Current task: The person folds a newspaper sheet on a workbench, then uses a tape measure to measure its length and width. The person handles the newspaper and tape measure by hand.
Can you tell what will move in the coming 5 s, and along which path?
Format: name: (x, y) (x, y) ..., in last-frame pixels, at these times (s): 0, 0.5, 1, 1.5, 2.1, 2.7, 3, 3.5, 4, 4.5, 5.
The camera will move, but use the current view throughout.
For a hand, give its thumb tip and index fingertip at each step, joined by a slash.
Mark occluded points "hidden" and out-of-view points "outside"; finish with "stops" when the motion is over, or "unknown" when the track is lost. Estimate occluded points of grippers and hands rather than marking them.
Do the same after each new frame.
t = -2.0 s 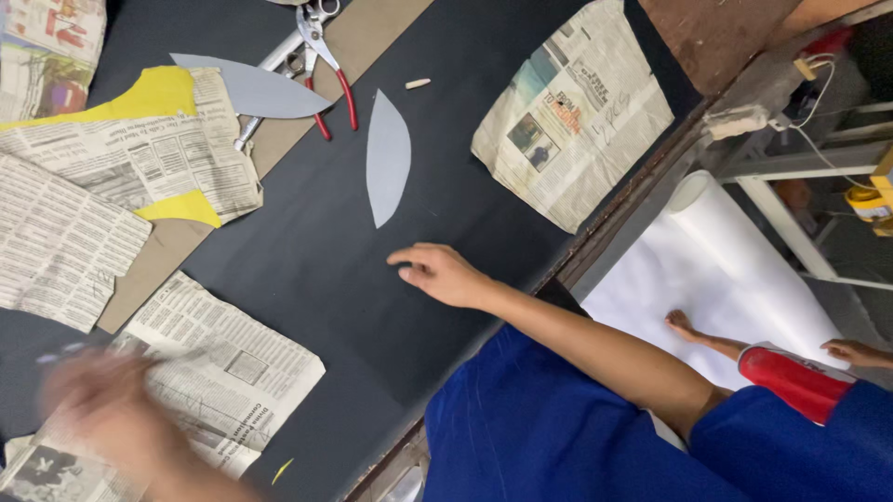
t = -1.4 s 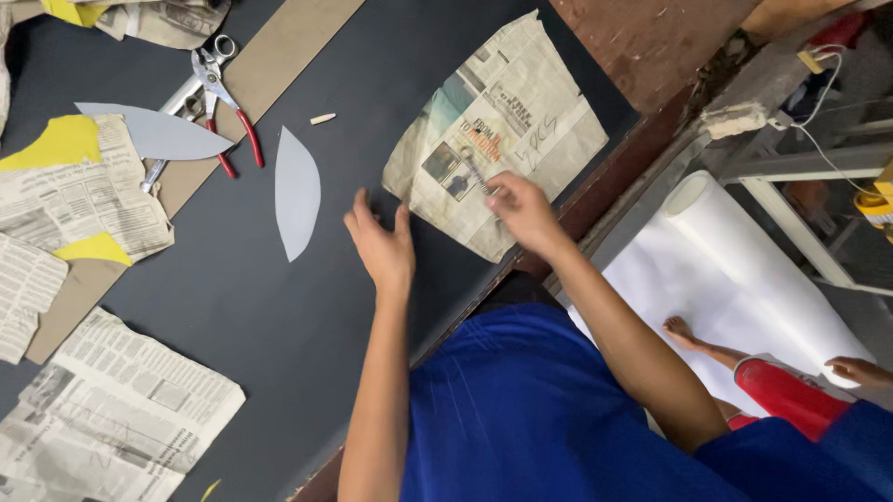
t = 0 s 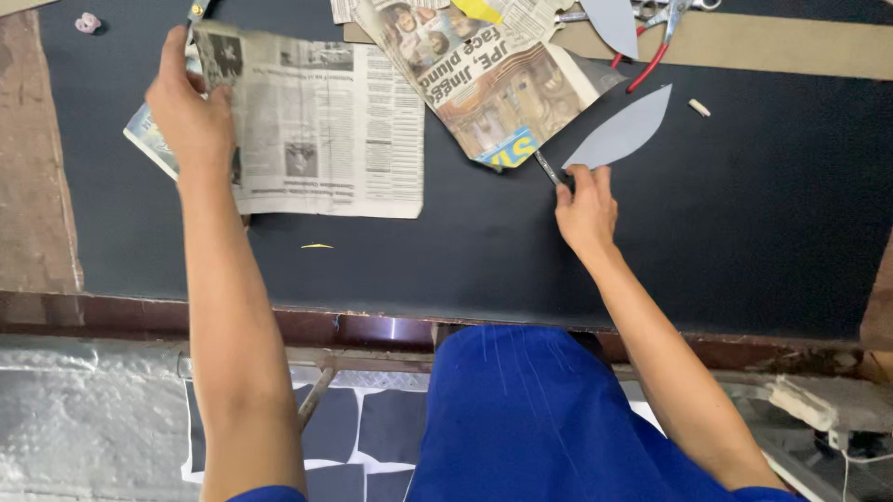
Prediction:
rectangular black-and-white newspaper sheet: (314, 125) (545, 118) (746, 217) (702, 207) (710, 222) (745, 207) (753, 204) (754, 217) (756, 212) (758, 213) (741, 208)
left hand: (225, 90)/(180, 29) (541, 225)/(569, 191) (790, 136)/(809, 77) (618, 193)/(605, 159) (739, 265)/(729, 223) (705, 257)/(697, 214) (699, 227)/(703, 187) (661, 234)/(670, 196) (530, 243)/(531, 220) (710, 204)/(737, 178) (831, 272)/(859, 261)
right hand: (560, 187)/(568, 173) (552, 232)/(557, 206) outside/(887, 262) (799, 233)/(860, 206) (808, 169)/(820, 163) (855, 143)/(870, 133) (754, 203)/(771, 170) (799, 202)/(828, 182) (621, 250)/(619, 239) (723, 283)/(724, 271) (885, 281)/(888, 272)

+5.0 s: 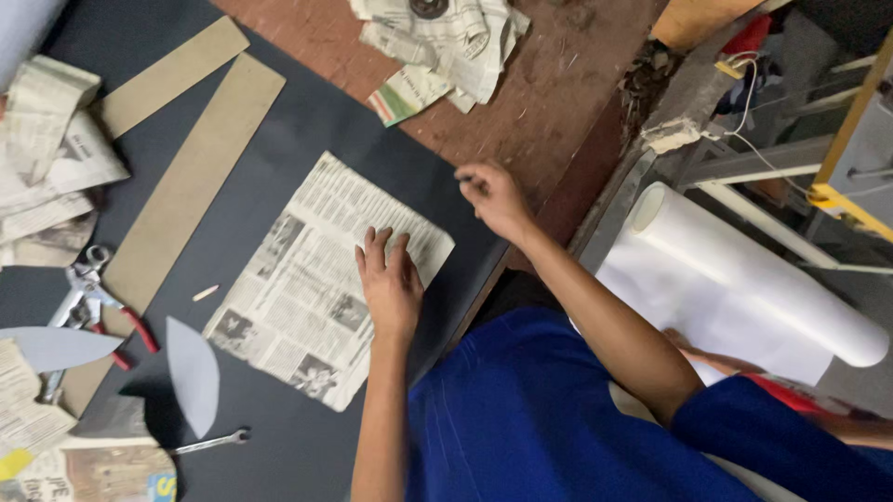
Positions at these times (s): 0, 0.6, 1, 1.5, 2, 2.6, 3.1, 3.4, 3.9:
round metal bearing: (428, 6) (428, 6) outside outside outside (306, 54) (320, 63) stops
tapered newspaper piece with group photos: hidden outside outside outside outside outside outside (400, 89) (390, 161)
left hand: (407, 259)/(406, 235) (432, 77)/(426, 54) (474, 42)/outside (431, 17)/outside (442, 3)/outside (328, 41)/(292, 28) (475, 56)/outside (403, 173)/(355, 178) (401, 223)/(366, 238)
right hand: (463, 185)/(459, 176) (507, 54)/(507, 42) (514, 39)/(515, 47) (491, 32)/(501, 46) (512, 14)/(515, 24) outside outside outside (463, 136)/(458, 118)

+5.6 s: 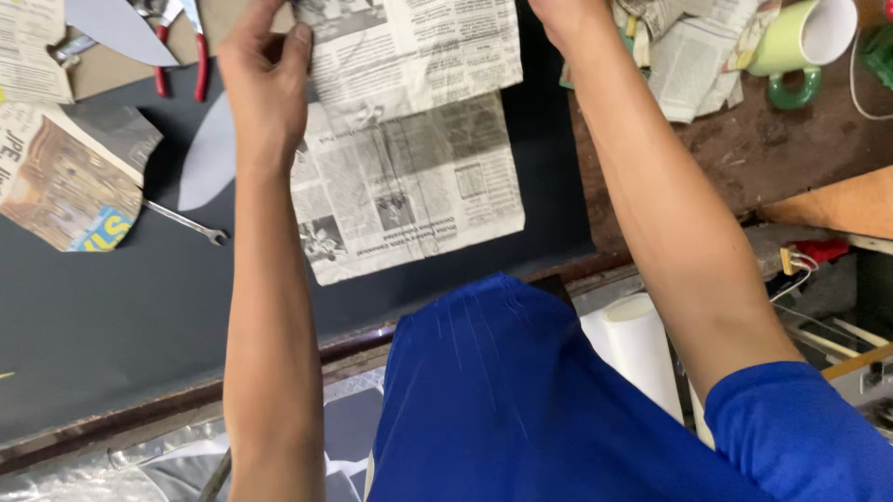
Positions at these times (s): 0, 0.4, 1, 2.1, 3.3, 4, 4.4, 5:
rectangular black-and-white newspaper sheet: (405, 188) (405, 188) (388, 179) (383, 170) (393, 175) (388, 176) (394, 179) (397, 187)
tapered newspaper piece with group photos: (412, 49) (394, 19) outside outside stops
left hand: (312, 39)/outside (324, 30)/outside (407, 76)/(413, 34) (355, 127)/(337, 92) (392, 128)/(375, 83) (391, 129)/(373, 86) stops

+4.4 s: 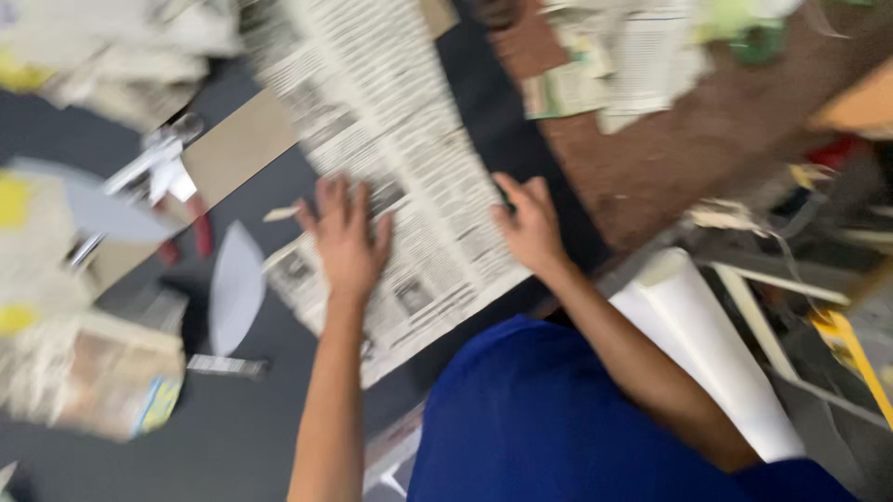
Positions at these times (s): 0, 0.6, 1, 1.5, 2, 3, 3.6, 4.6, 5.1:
newspaper piece with small portrait photo: (649, 63) (663, 41) outside (479, 212) (459, 249) (328, 244) (206, 173) (205, 171) (176, 151)
left hand: (387, 215)/(360, 183) (392, 215)/(363, 184) (403, 207)/(371, 174) (430, 231)/(399, 194) (443, 257)/(395, 214) (286, 249)/(258, 230) (150, 174)/(120, 160) (133, 168)/(112, 157) (130, 167)/(112, 155)
right hand: (495, 207)/(501, 173) (662, 81)/(687, 68) (723, 68)/(728, 41) (481, 304)/(474, 267) (472, 264)/(461, 252) (442, 206)/(432, 188) (444, 233)/(435, 220) (451, 233)/(442, 219) (453, 228)/(445, 217)

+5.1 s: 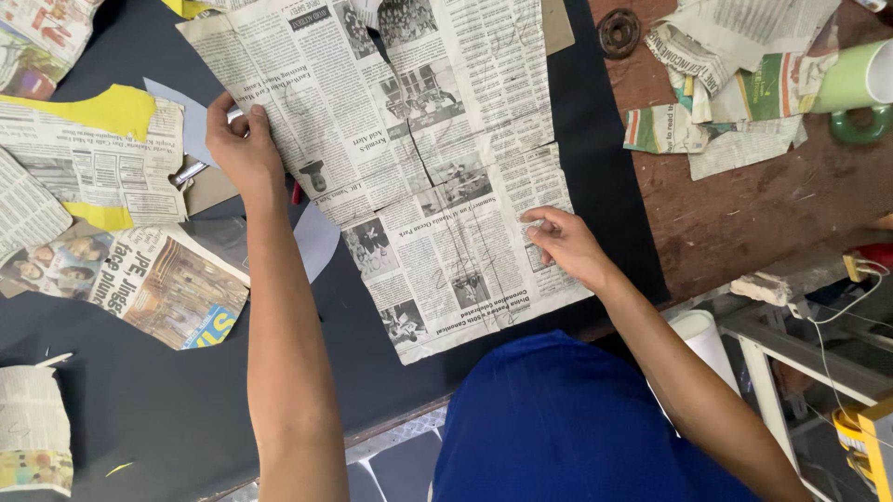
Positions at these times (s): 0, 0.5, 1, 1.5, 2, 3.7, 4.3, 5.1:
rectangular black-and-white newspaper sheet: (463, 254) (463, 254) (463, 254) (463, 254) (463, 254) (463, 254) (481, 262) (488, 249)
tapered newspaper piece with group photos: (467, 77) (467, 77) (467, 77) (467, 77) outside hidden hidden hidden
newspaper piece with small portrait photo: (307, 105) (314, 112) (390, 58) (480, 34) (437, 56) hidden (727, 74) (727, 74)
left hand: (256, 110)/(242, 95) (282, 97)/(256, 64) (382, 34)/outside (420, 36)/(402, 1) (384, 67)/(351, 33) (594, 197)/(591, 162) (609, 282)/(579, 249) (550, 289)/(484, 287)
right hand: (529, 236)/(521, 224) (532, 224)/(525, 212) (545, 192)/(540, 182) (545, 106)/(526, 78) (526, 96)/(551, 76) unknown

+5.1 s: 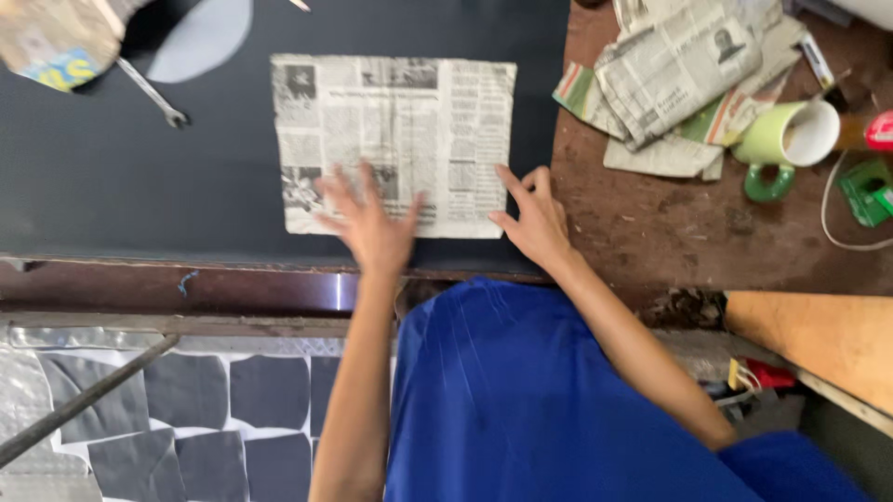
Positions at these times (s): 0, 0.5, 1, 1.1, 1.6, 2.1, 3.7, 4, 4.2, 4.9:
yellow and silver tape measure: hidden hidden hidden hidden hidden outside hidden hidden outside (119, 394)
left hand: (424, 198)/(361, 160) (422, 175)/(347, 134) (417, 181)/(358, 144) (382, 183)/(329, 157) (77, 81)/(10, 51) (14, 223)/outside unknown
right hand: (496, 218)/(504, 171) (523, 176)/(527, 150) (523, 8)/outside (460, 70)/(455, 29) (395, 125)/(391, 99) (99, 206)/(79, 170) outside outside outside (248, 318)/(289, 292)

